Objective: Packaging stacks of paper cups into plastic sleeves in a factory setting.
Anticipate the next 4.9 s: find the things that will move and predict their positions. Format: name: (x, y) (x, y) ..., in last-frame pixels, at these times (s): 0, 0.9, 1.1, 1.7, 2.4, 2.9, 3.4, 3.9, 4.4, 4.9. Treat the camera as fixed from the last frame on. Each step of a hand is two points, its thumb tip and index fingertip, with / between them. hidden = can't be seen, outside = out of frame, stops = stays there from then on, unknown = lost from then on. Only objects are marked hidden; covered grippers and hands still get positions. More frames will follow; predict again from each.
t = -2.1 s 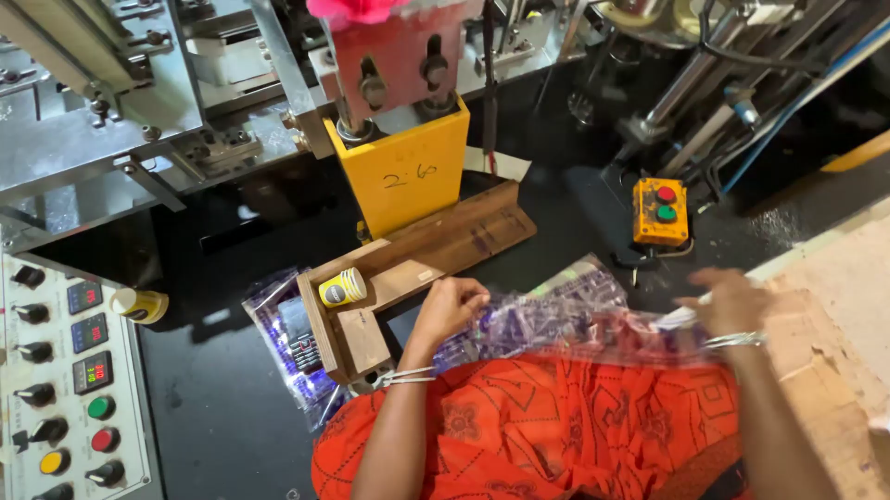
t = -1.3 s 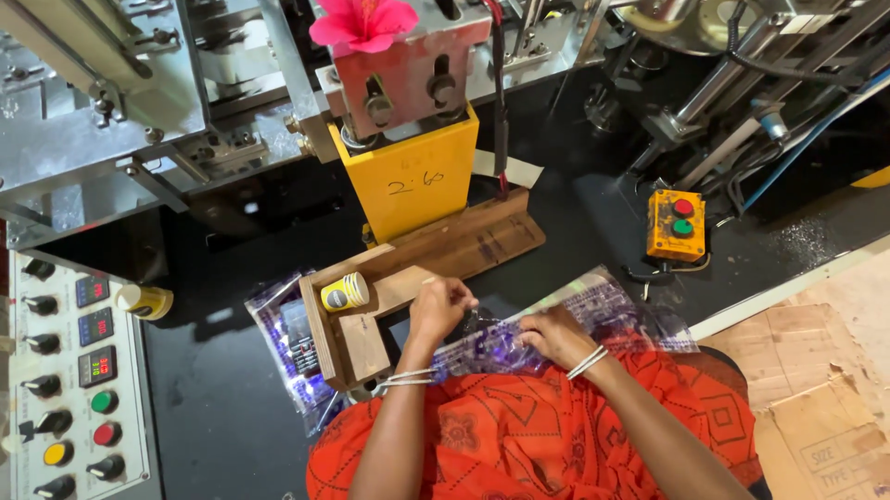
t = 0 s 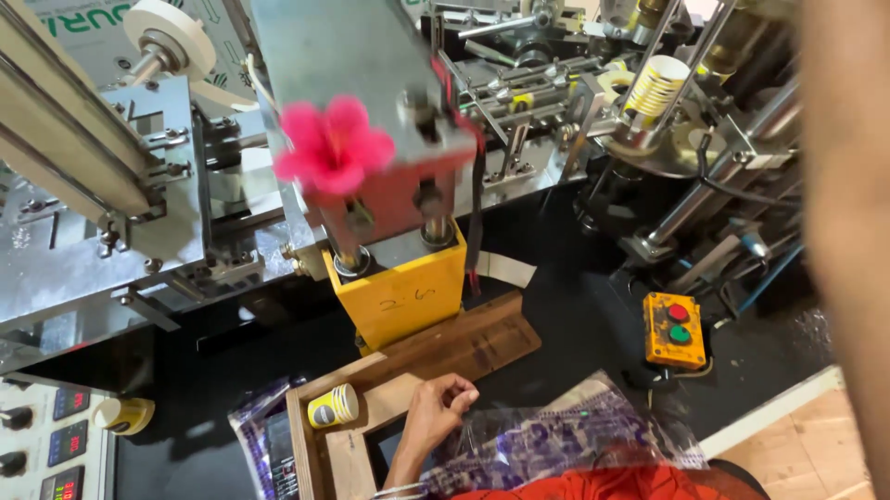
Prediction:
clear purple-printed plastic sleeve: (570, 437) (495, 471) stops
stack of yellow paper cups: hidden (534, 403) (484, 426) (520, 477) (531, 485) (527, 498) outside outside (531, 489) (527, 497)
short stack of yellow paper cups: hidden hidden hidden hidden (604, 395) (562, 438) (545, 461) (567, 444) (611, 407) (585, 425)
left hand: (473, 393)/(470, 394) (440, 421)/(443, 377) (456, 446)/(464, 381) (527, 490)/(538, 436) (537, 499)/(553, 450) outside/(553, 453) outside/(555, 459) outside/(553, 468) outside/(552, 470) outside/(552, 476)
right hand: (677, 21)/outside (627, 404)/(667, 350) (560, 427)/(532, 424) (559, 480)/(554, 374) (600, 435)/(605, 383) (556, 471)/(583, 406) (548, 488)/(558, 426) (556, 458)/(584, 407) (575, 439)/(619, 377) (563, 462)/(595, 399)

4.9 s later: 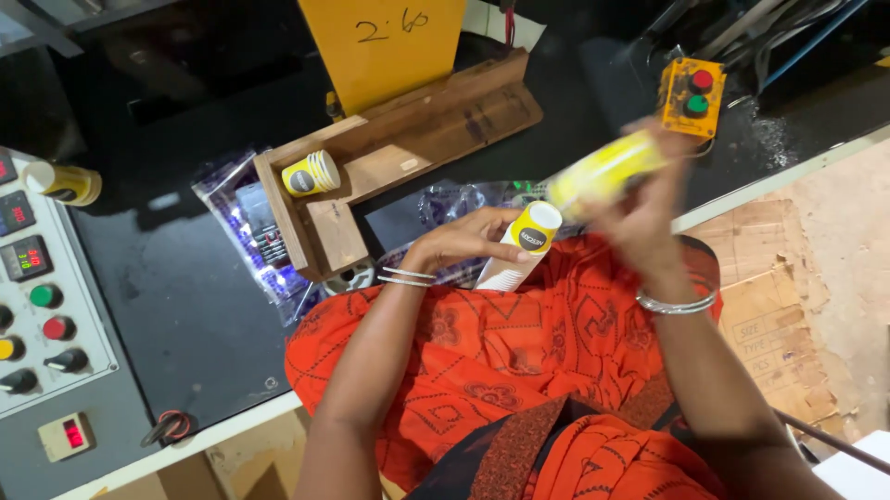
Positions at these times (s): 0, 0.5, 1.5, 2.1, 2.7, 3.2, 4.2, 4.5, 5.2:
stack of yellow paper cups: (519, 249) (509, 262) (519, 253) (513, 260) (510, 262) (507, 271) (512, 262) stops
short stack of yellow paper cups: (605, 174) (541, 211) (596, 174) (550, 187) (550, 193) (530, 211) (557, 184) (533, 104) (440, 126)
left hand: (526, 262)/(545, 234) (522, 266)/(540, 241) (518, 273)/(539, 247) (516, 271)/(535, 249) (516, 270)/(535, 249) (514, 271)/(528, 256) stops
right hand: (570, 211)/(628, 143) (536, 242)/(565, 175) (570, 211)/(646, 147) (537, 238)/(572, 157) (542, 242)/(583, 163) (533, 255)/(562, 166) (539, 247)/(555, 183) (559, 145)/(525, 124) (546, 161)/(560, 125)

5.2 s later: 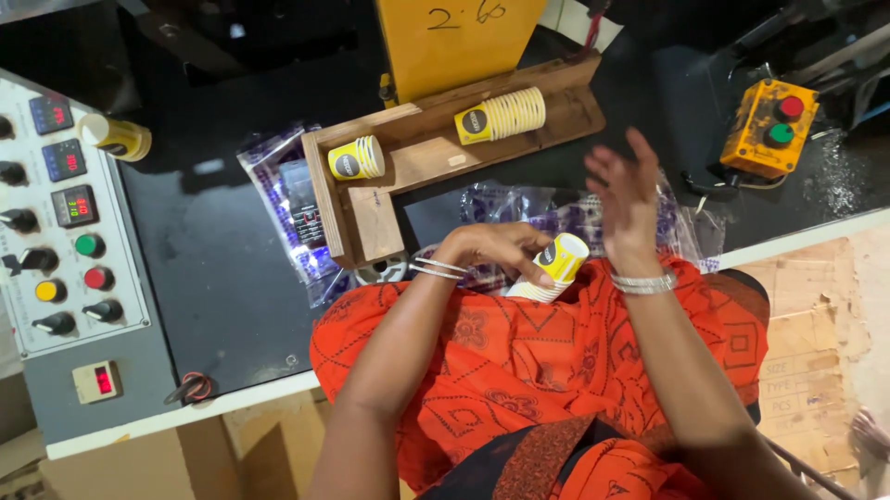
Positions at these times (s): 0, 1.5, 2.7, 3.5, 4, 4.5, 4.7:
stack of yellow paper cups: (551, 269) (608, 207) (592, 214) (590, 215) (576, 211) (557, 216) (555, 219)
short stack of yellow paper cups: hidden hidden (783, 162) (695, 190) (796, 172) (618, 194) (621, 200)
left hand: (547, 284)/(560, 269) (575, 261)/(597, 175) (593, 250)/(593, 205) (584, 249)/(586, 197) (580, 249)/(582, 192) (578, 242)/(576, 200) (576, 244)/(574, 197)
right hand: (605, 171)/(625, 135) (581, 237)/(585, 198) (764, 182)/(807, 138) (629, 212)/(700, 161) (731, 179)/(835, 132) (582, 221)/(638, 151) (591, 219)/(661, 155)

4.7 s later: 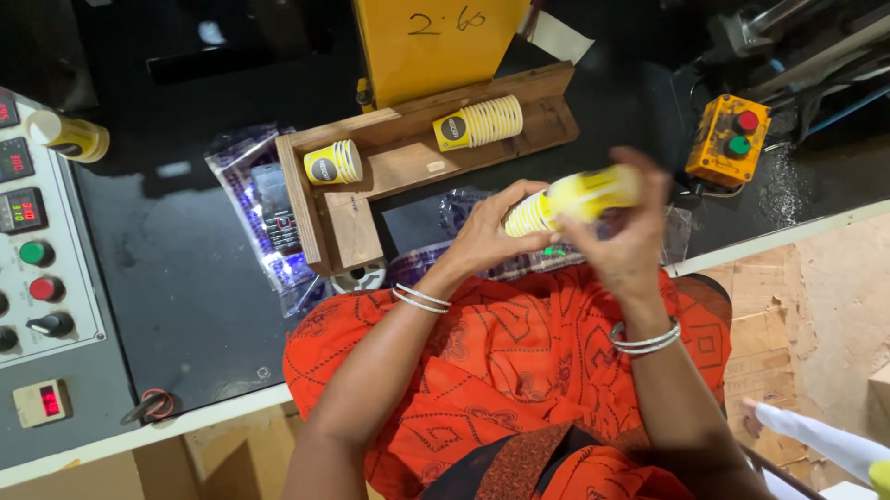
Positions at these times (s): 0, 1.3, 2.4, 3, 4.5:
stack of yellow paper cups: (533, 214) (535, 214) (542, 198) (544, 200) (527, 212)
short stack of yellow paper cups: (595, 193) (595, 199) (699, 162) (681, 160) (593, 179)
left hand: (553, 238)/(549, 193) (554, 240)/(556, 188) (550, 233)/(532, 183) (547, 234)/(537, 186) (542, 240)/(541, 163)
right hand: (568, 212)/(631, 151) (563, 218)/(639, 155) (644, 174)/(771, 135) (625, 178)/(755, 132) (542, 222)/(627, 150)

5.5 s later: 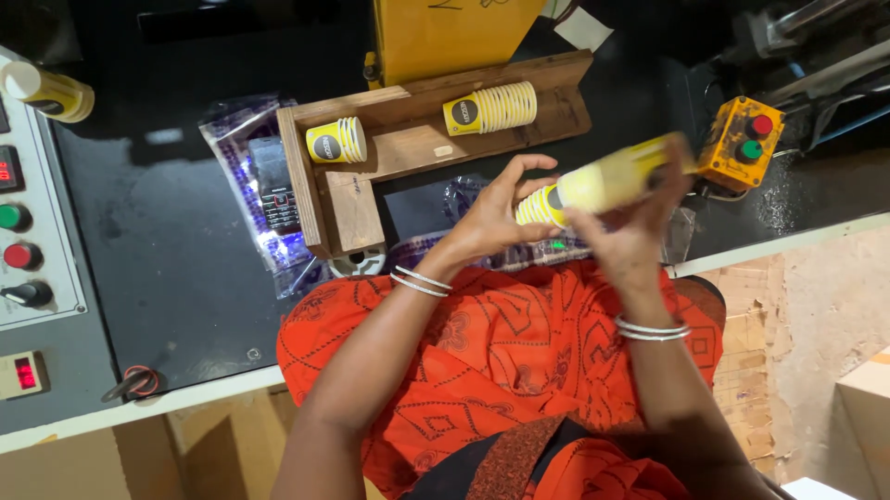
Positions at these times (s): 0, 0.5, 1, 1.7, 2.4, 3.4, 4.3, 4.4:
stack of yellow paper cups: (542, 207) (546, 194) (524, 166) (560, 185) (575, 199) (550, 186) stops
short stack of yellow paper cups: (489, 108) (489, 108) (473, 122) (388, 140) stops
short stack of yellow paper cups: (623, 175) (719, 109) (558, 103) (453, 127) stops
left hand: (552, 236)/(551, 166) (549, 224)/(543, 165) (533, 188)/(511, 142) (554, 221)/(555, 155) (549, 209)/(527, 152) (526, 172)/(517, 145) stops
right hand: (567, 211)/(674, 143) (632, 144)/(769, 110) (560, 140)/(582, 76) (493, 152)/(497, 118) (572, 218)/(591, 178) (679, 169)/(718, 147) (603, 184)/(685, 151) (644, 180)/(729, 142)

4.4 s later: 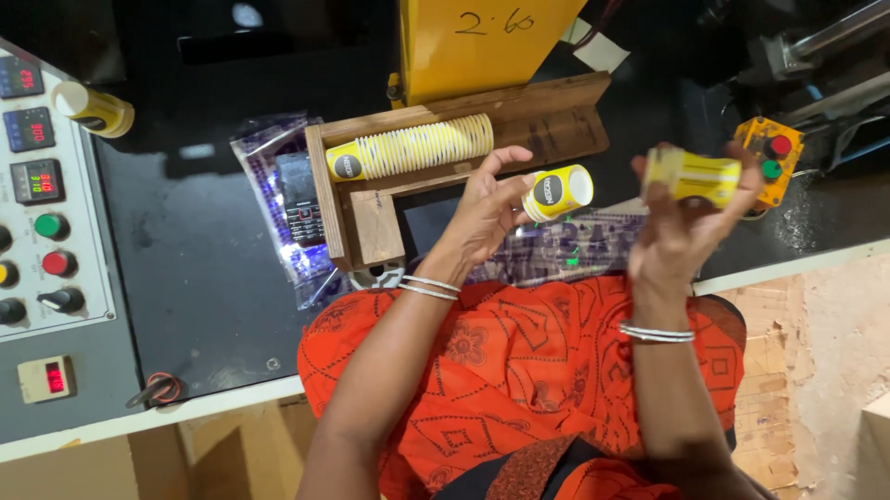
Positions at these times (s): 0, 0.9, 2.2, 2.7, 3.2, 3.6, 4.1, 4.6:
clear purple-printed plastic sleeve: (570, 247) (570, 247) (570, 247) (570, 247) (570, 247) (570, 247) (658, 297) (631, 300)
stack of yellow paper cups: (556, 193) (550, 211) (577, 202) (519, 135) (509, 131) stops
left hand: (531, 178)/(528, 156) (536, 185)/(539, 164) (536, 185)/(538, 171) (474, 145)/(470, 142) (503, 166)/(490, 173) (486, 208)/(455, 203) (529, 222)/(511, 194) (517, 206)/(524, 202)
right hand: (644, 187)/(727, 151) (571, 210)/(641, 159) (554, 219)/(588, 166) (532, 156)/(539, 106) (525, 191)/(555, 161) (536, 239)/(539, 204) (557, 229)/(559, 224) (545, 251)/(582, 217)

